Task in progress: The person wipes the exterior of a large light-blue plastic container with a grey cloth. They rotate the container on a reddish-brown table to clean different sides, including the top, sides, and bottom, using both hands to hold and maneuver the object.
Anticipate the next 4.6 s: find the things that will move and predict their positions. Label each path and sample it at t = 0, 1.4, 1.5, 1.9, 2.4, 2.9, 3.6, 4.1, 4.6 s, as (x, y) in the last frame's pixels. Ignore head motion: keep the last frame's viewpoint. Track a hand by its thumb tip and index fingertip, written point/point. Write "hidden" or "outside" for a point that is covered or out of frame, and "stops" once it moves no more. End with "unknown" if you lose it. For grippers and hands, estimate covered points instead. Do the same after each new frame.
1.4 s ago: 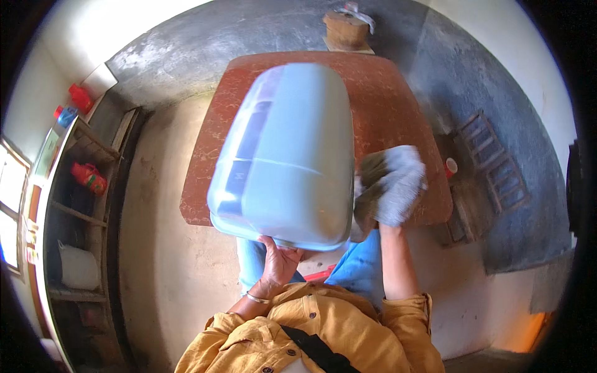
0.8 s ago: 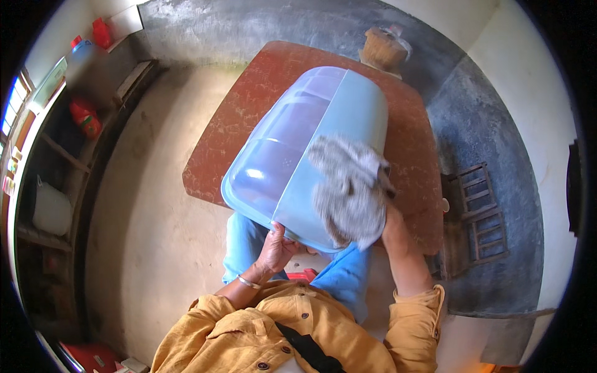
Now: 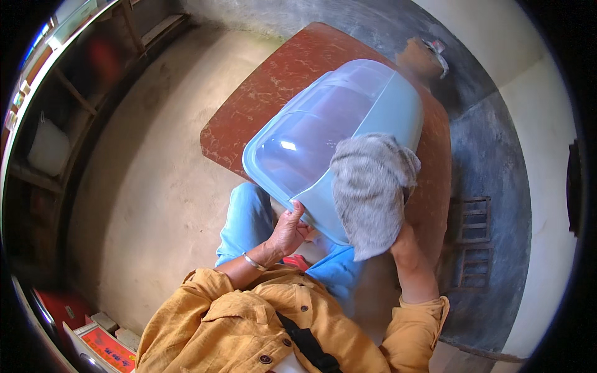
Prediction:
light-blue plastic container with clear lid: (334, 147) (336, 141) (335, 141) (337, 142) (339, 145) (340, 143) (346, 140) (350, 133) (357, 132)
grey cloth: (372, 191) (356, 215) (355, 217) (370, 205) (369, 206) (367, 202) (391, 199) (379, 199) (377, 221)
left hand: (296, 199)/(313, 199) (300, 203)/(315, 204) (301, 203)/(315, 205) (304, 207)/(317, 212) (318, 212)/(325, 233) (320, 213)/(316, 232) (332, 225)/(326, 195) (330, 198)/(363, 144) (342, 202)/(377, 155)

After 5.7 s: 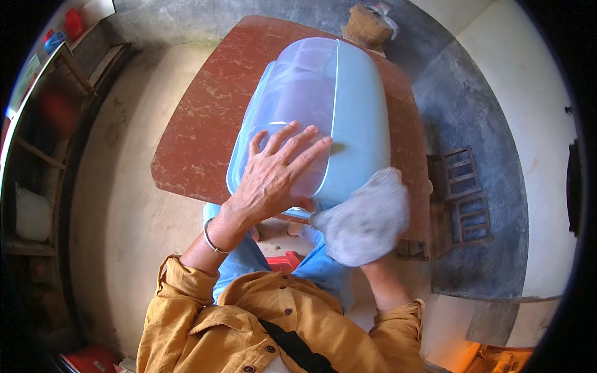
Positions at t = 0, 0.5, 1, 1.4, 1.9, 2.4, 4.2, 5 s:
grey cloth: (366, 220) (362, 199) (356, 175) (355, 172) (355, 176) (356, 173) (348, 172) (363, 185)
right hand: (336, 215)/(344, 187) (350, 193)/(355, 163) (340, 188)/(347, 143) (341, 170)/(346, 131) (337, 180)/(343, 139) (336, 176)/(345, 134) (324, 184)/(338, 136) (350, 202)/(363, 157)

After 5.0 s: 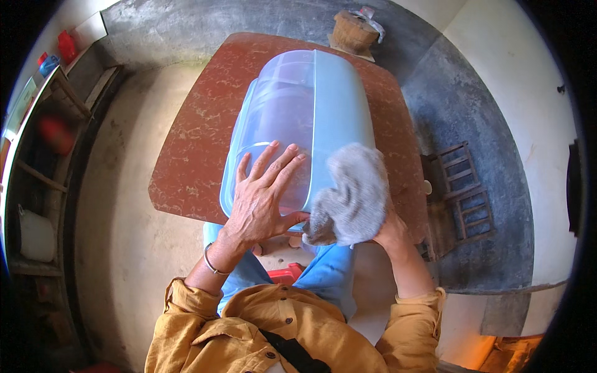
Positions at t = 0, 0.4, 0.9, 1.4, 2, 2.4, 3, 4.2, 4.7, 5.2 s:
light-blue plastic container with clear lid: (299, 138) (301, 139) (302, 140) (301, 139) (294, 141) (283, 137) (275, 135) (269, 141) stops
grey cloth: (352, 196) (348, 196) (347, 224) (341, 222) (404, 178) (322, 158) (308, 163) (316, 120) (318, 122) (308, 169)
left hand: (304, 216)/(302, 157) (307, 216)/(304, 157) (306, 218)/(304, 158) (299, 220)/(302, 157) (279, 213)/(281, 150) (296, 224)/(287, 184) (301, 217)/(288, 181) (306, 216)/(295, 181) (311, 222)/(300, 185) (310, 227)/(300, 190)
right hand: (341, 214)/(350, 168) (321, 198)/(334, 163) (305, 227)/(309, 210) (309, 221)/(306, 201) (400, 167)/(406, 149) (305, 158)/(299, 137) (297, 181)/(294, 134) (292, 107)/(288, 93) (299, 102)/(294, 91) (296, 166)/(295, 127)

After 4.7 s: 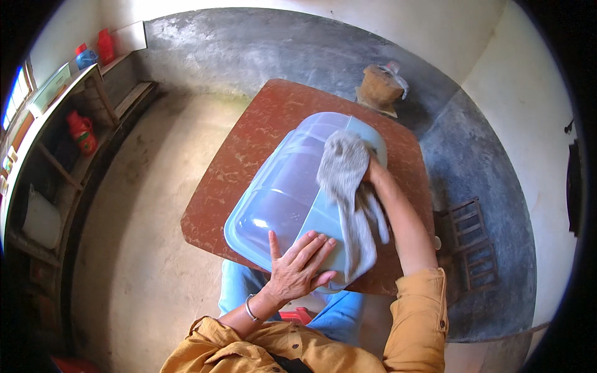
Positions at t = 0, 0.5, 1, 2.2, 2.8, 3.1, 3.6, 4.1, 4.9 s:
light-blue plastic container with clear lid: (308, 198) (311, 199) (309, 206) (315, 197) (319, 200) (315, 204) (314, 204) (311, 201) (320, 209)
grey cloth: (347, 183) (335, 225) (343, 209) (353, 189) (334, 206) (344, 169) (345, 173) (334, 197) (359, 185)
left hand: (336, 273)/(331, 241) (334, 277)/(330, 245) (332, 279)/(350, 265) (326, 257)/(331, 233) (316, 258)/(312, 230) (307, 251)/(310, 230) (305, 251)/(312, 232) (302, 252)/(309, 233) (306, 254)/(314, 236)
right hand: (333, 163)/(329, 151) (326, 222)/(328, 186) (324, 211)/(321, 181) (348, 153)/(348, 143) (325, 181)/(321, 169) (343, 136)/(349, 132) (346, 141)/(350, 137) (330, 167)/(328, 158) (369, 155)/(371, 149)

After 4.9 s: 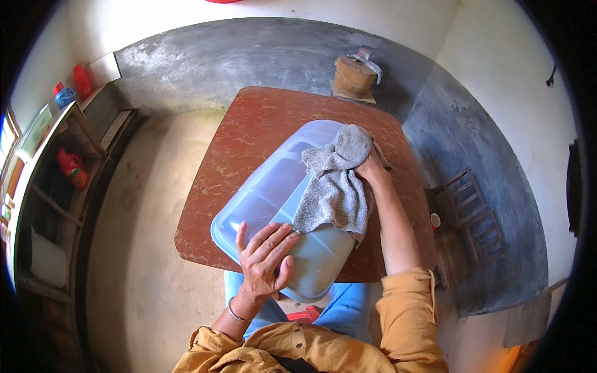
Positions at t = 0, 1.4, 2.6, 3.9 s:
light-blue plastic container with clear lid: (296, 208) (287, 196) (290, 194) (302, 203)
grey cloth: (337, 177) (315, 170) (309, 201) (351, 200)
left hand: (288, 254)/(294, 235) (271, 210)/(243, 180) (276, 216)/(247, 184) (314, 205)/(303, 173)
right hand: (342, 147)/(343, 139) (314, 151)/(320, 143) (306, 182)/(314, 159) (341, 186)/(342, 165)

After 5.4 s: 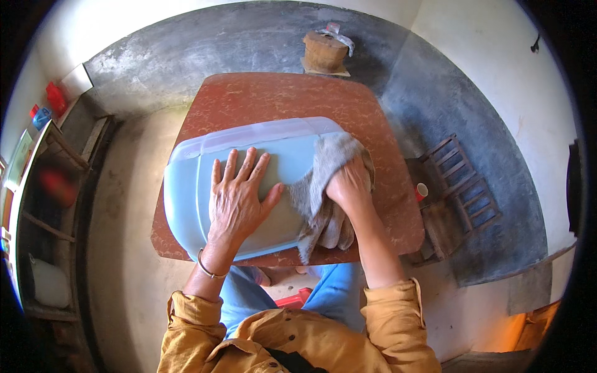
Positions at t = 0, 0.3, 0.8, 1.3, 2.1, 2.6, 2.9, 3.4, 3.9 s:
grey cloth: (324, 186) (321, 183) (319, 175) (331, 180) (354, 170) (336, 242) (339, 212) (341, 211) (356, 188)
right hand: (319, 157)/(321, 150) (316, 152)/(317, 144) (308, 149)/(308, 133) (326, 152)/(327, 140) (344, 144)/(347, 132) (321, 226)/(344, 206) (334, 194)/(340, 176) (337, 190)/(340, 180) (352, 168)/(350, 166)

